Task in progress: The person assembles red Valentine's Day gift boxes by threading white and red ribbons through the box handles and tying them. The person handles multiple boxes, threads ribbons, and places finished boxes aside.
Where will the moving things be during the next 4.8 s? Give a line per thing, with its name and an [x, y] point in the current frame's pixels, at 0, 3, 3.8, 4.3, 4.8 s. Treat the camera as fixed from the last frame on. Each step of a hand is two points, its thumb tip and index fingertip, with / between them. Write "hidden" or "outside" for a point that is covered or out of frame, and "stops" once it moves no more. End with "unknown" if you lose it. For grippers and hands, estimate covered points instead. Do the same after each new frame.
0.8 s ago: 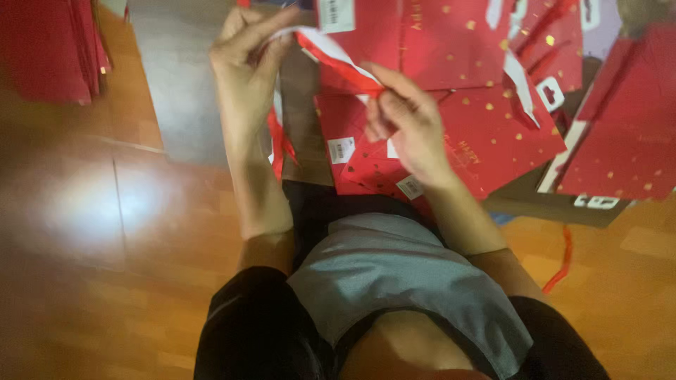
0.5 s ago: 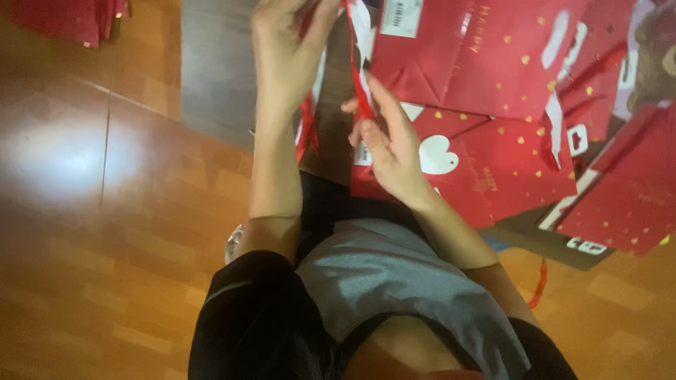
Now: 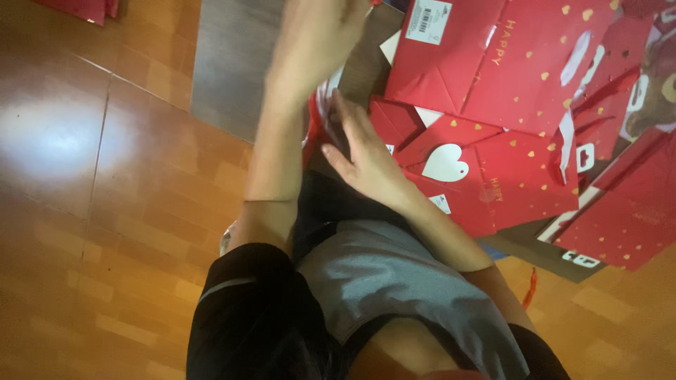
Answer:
red Valentine's gift bag with gold hearts: [502, 55] [473, 42] [495, 32] [458, 38] [457, 38]
pair of red and white ribbons: [330, 84] [279, 58] stops
white ribbon handle: [575, 58] [538, 52] [556, 55] [500, 72] [508, 70]
left hand: outside/[363, 4] [482, 48]/[479, 44] [486, 53]/[471, 65] [497, 21]/[485, 37] [503, 22]/[488, 34]

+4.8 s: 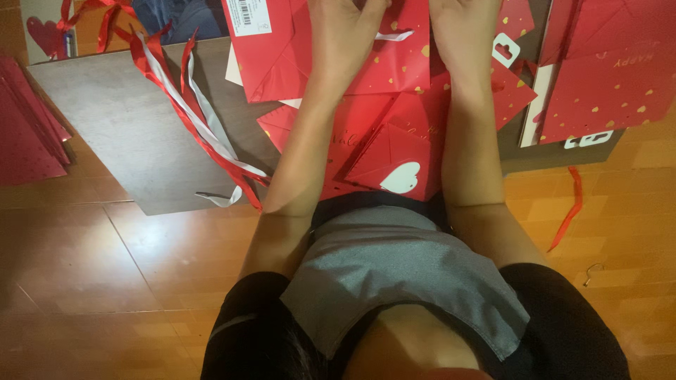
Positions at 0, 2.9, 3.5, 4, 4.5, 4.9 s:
red Valentine's gift bag with gold hearts: [330, 30] [328, 30] [331, 31] [335, 35] [321, 39] [319, 47]
white ribbon handle: [391, 37] [393, 37] [395, 39] [410, 46] [396, 16] [381, 26]
left hand: outside outside/[364, 13] outside/[361, 13] [427, 58]/[410, 27] [404, 39]/[386, 38] [392, 53]/[377, 51]

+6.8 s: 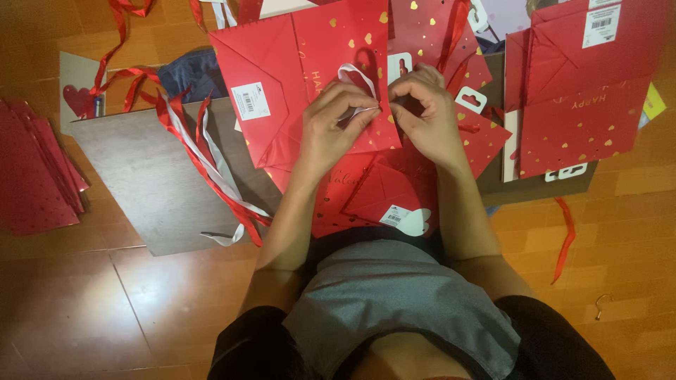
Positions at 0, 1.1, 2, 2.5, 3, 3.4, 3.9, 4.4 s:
red Valentine's gift bag with gold hearts: [308, 80] [318, 81] [381, 50] [375, 77] [341, 65] [331, 73] [318, 71] [320, 70]
white ribbon handle: [357, 74] [398, 89] [378, 197] stops
white ribbon handle: hidden hidden hidden [410, 124] [401, 93] [400, 85] [387, 80] [386, 76]
left hand: [377, 111]/[372, 104] [387, 152]/[387, 135] [362, 125]/[344, 86] [279, 104]/[294, 69] [323, 111]/[298, 83] [365, 156]/[379, 166] [385, 101]/[374, 88] [380, 92]/[375, 91]
right hand: [392, 105]/[395, 99] [407, 88]/[405, 71] [462, 116]/[465, 109] [392, 143]/[388, 141] [423, 112]/[412, 106] [413, 93]/[406, 86] [400, 96]/[400, 77] [392, 104]/[387, 69]

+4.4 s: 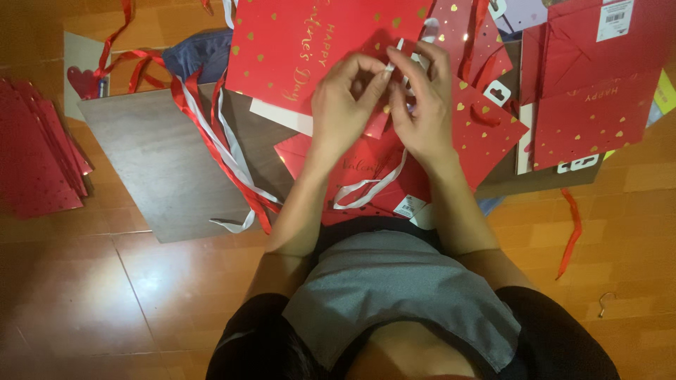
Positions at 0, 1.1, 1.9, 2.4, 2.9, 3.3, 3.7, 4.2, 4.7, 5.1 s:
red Valentine's gift bag with gold hearts: [327, 47] [315, 54] [311, 54] [306, 71] [299, 90] [286, 94] [286, 83] [294, 83] [288, 94] [295, 93]
white ribbon handle: [393, 59] [387, 47] [393, 58] [270, 99] [270, 99] [270, 99] [270, 99] [270, 99] [270, 99] [277, 102]
left hand: [385, 75]/[381, 73] [376, 52]/[362, 24] [383, 54]/[380, 53] [399, 148]/[390, 145] [375, 129]/[359, 124] [368, 129]/[350, 124] [361, 123]/[342, 117] [354, 110]/[336, 103] [351, 103]/[328, 98] [348, 95]/[331, 85]
right hand: [396, 89]/[395, 50] [404, 78]/[403, 36] [398, 69]/[401, 34] [391, 71]/[388, 57] [346, 110]/[350, 83] [319, 119]/[321, 80] [285, 120]/[286, 74] [289, 131]/[291, 78] [296, 132]/[296, 83] [321, 135]/[317, 97]

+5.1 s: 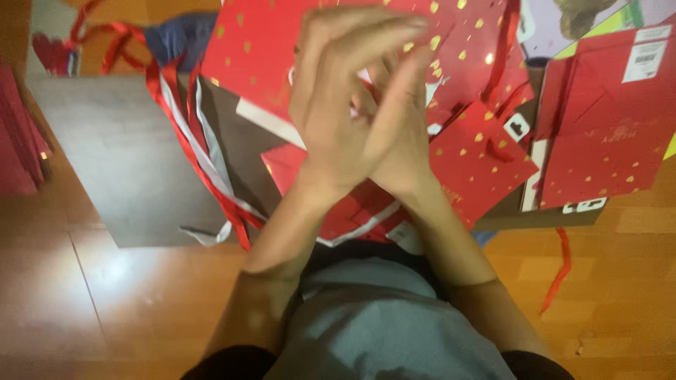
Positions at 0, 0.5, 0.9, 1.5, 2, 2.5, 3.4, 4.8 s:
red Valentine's gift bag with gold hearts: [317, 58] [332, 30] [331, 27] [327, 41] [323, 38] [325, 36] [324, 36] [319, 39]
white ribbon handle: [299, 64] [309, 71] [313, 71] [324, 83] [360, 79] [371, 72] [372, 68] [325, 73]
left hand: [428, 51]/[415, 31] [401, 72]/[417, 44] [416, 70]/[418, 51] [389, 69]/[385, 63] [395, 70]/[397, 54] [397, 69]/[397, 60] [386, 66]/[389, 57] [403, 71]/[393, 66]
right hand: [343, 114]/[345, 65] [447, 101]/[453, 58] [452, 89]/[461, 53] [416, 78]/[425, 49] [416, 73]/[426, 64] [421, 67]/[426, 59] [416, 79]/[418, 69] [447, 69]/[444, 42]

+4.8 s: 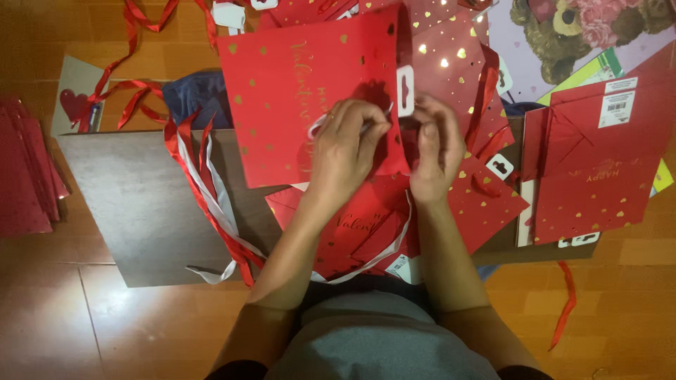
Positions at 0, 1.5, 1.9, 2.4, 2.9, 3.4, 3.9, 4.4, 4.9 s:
red Valentine's gift bag with gold hearts: [315, 100] [314, 97] [313, 97] [318, 96] [354, 76] [397, 70] [367, 134] [505, 113] [646, 159]
white ribbon handle: [319, 127] [379, 112] [379, 114] [371, 104] [355, 205] [369, 199] [342, 176] [317, 156] [317, 156]
left hand: [384, 126]/[375, 121] [383, 122]/[381, 115] [382, 124]/[381, 115] [369, 116]/[366, 111] [378, 173]/[384, 167] [406, 230]/[406, 198] [364, 154]/[372, 142] [430, 201]/[436, 190] [525, 257]/[526, 180]
right hand: [423, 123]/[419, 102] [409, 128]/[415, 125] [404, 125]/[409, 124] [401, 129]/[406, 121] [428, 157]/[438, 153] [479, 165]/[478, 155] [485, 174]/[488, 130] [524, 227]/[540, 204] [592, 253]/[616, 247]

